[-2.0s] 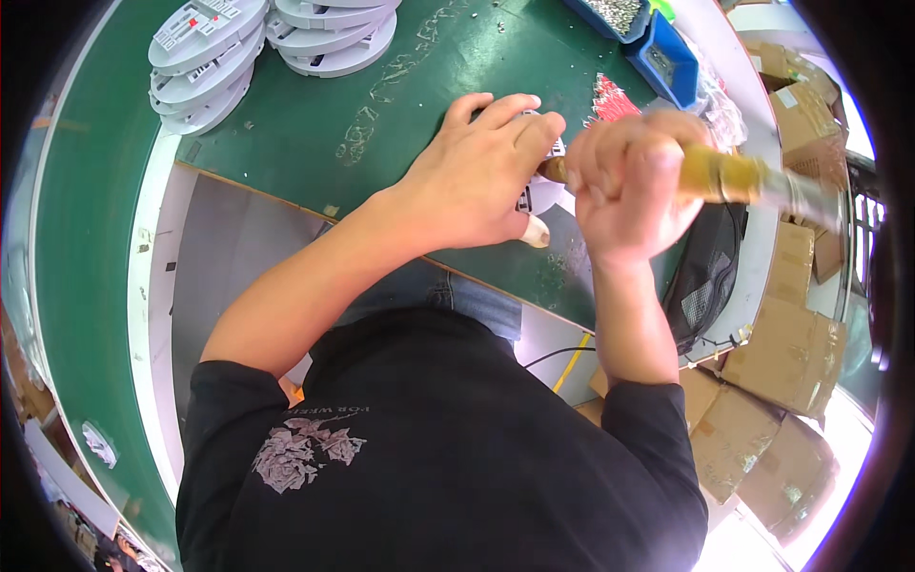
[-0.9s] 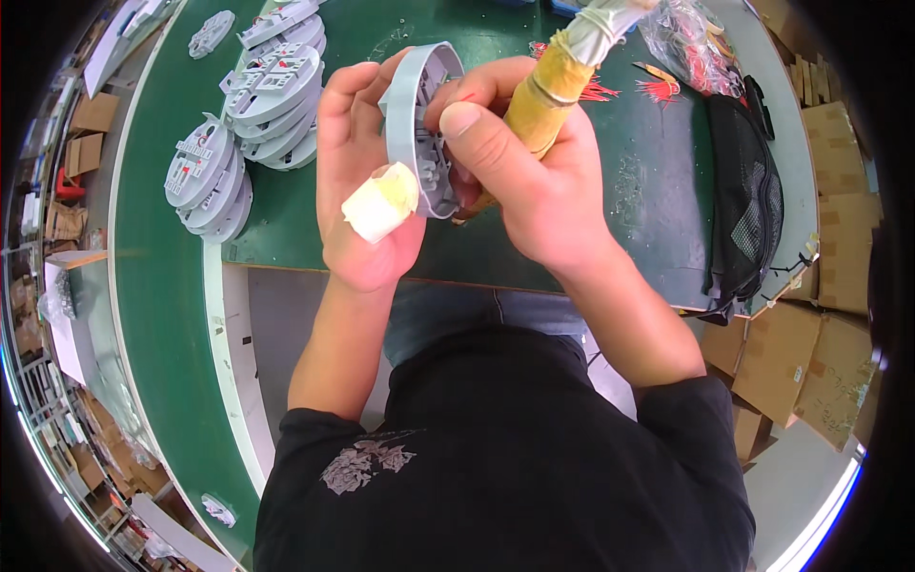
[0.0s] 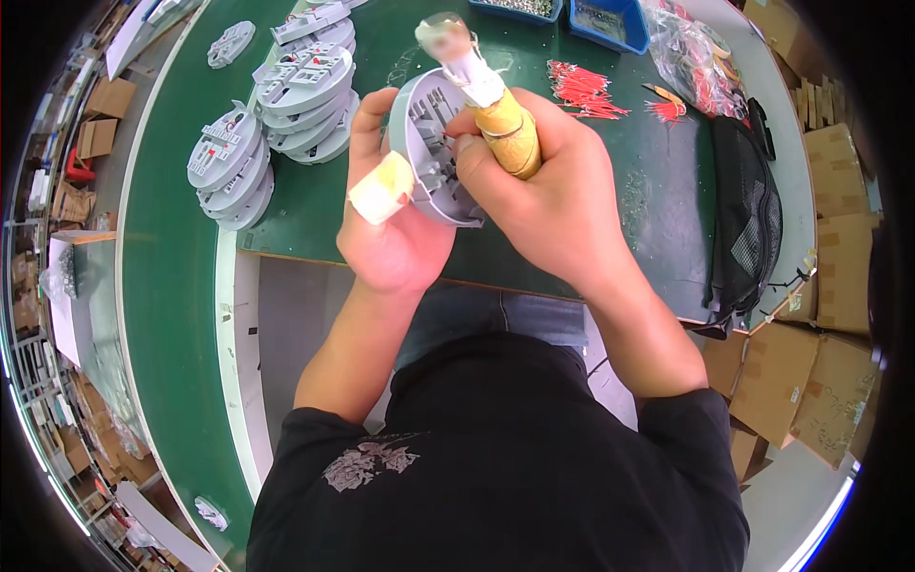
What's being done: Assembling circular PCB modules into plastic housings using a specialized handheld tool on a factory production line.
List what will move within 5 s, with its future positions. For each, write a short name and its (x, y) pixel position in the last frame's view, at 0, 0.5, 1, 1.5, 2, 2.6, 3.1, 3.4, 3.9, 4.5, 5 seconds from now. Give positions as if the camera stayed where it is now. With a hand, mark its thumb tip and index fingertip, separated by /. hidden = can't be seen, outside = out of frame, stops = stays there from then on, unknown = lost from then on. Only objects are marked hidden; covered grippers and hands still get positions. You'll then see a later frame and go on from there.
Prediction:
yellow tape-wrapped handheld tool: (508, 136) (505, 148) (509, 141) (505, 158) (517, 143) (543, 179) (543, 161) (568, 149) (555, 166) (546, 182) (611, 119)
round gray plastic housing: (440, 147) (434, 152) (432, 157) (436, 167) (446, 170) (462, 158) (476, 158) (470, 168) (474, 202) (413, 171) (167, 249)
left hand: (390, 166)/(400, 86) (394, 187)/(386, 89) (426, 208)/(387, 105) (418, 203)/(410, 109) (432, 208)/(417, 102) (434, 203)/(413, 95) (481, 227)/(458, 111) (451, 207)/(457, 103) (446, 187)/(463, 141) (377, 181)/(359, 135) (130, 264)/(130, 245)
right hand: (472, 147)/(466, 134) (471, 159)/(466, 142) (474, 159)/(467, 143) (461, 158)/(468, 134) (470, 164)/(479, 154) (474, 162)/(477, 146) (503, 165)/(512, 148) (506, 167)/(510, 167) (512, 185)/(524, 177) (531, 193)/(542, 174) (600, 130)/(611, 118)

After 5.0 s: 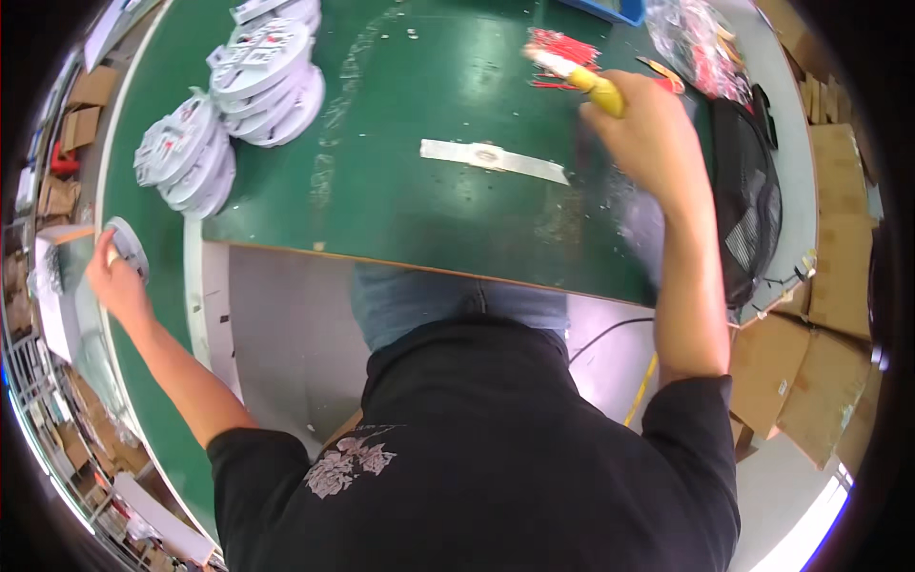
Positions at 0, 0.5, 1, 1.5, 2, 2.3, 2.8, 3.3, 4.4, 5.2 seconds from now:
yellow tape-wrapped handheld tool: (603, 94) (600, 68) (609, 65) (592, 47) (647, 57) (606, 97) (590, 94) (579, 89) (544, 178) outside
round gray plastic housing: (126, 252) (112, 321) stops
round gray plastic housing: hidden (155, 158) (95, 237) (184, 215) (417, 146) (443, 123) (438, 134) (432, 132) (468, 146) (407, 114)
short red wire: hidden hidden hidden hidden hidden (521, 104) (510, 108) (505, 116) hidden (438, 105)
left hand: (110, 255)/(110, 236) (164, 163)/(148, 137) (80, 255)/(85, 227) (154, 255)/(153, 188) (393, 154)/(357, 82) (443, 119)/(425, 50) (448, 130)/(452, 53) (446, 127)/(447, 53) (489, 127)/(475, 77) (451, 179)/(461, 163)
right hand: (590, 106)/(604, 93) (598, 75)/(613, 71) (598, 77)/(609, 70) (585, 64)/(601, 63) (613, 68)/(617, 65) (557, 117)/(551, 105) (535, 119)/(526, 112) (535, 126)/(527, 117) (552, 177)/(526, 130) outside

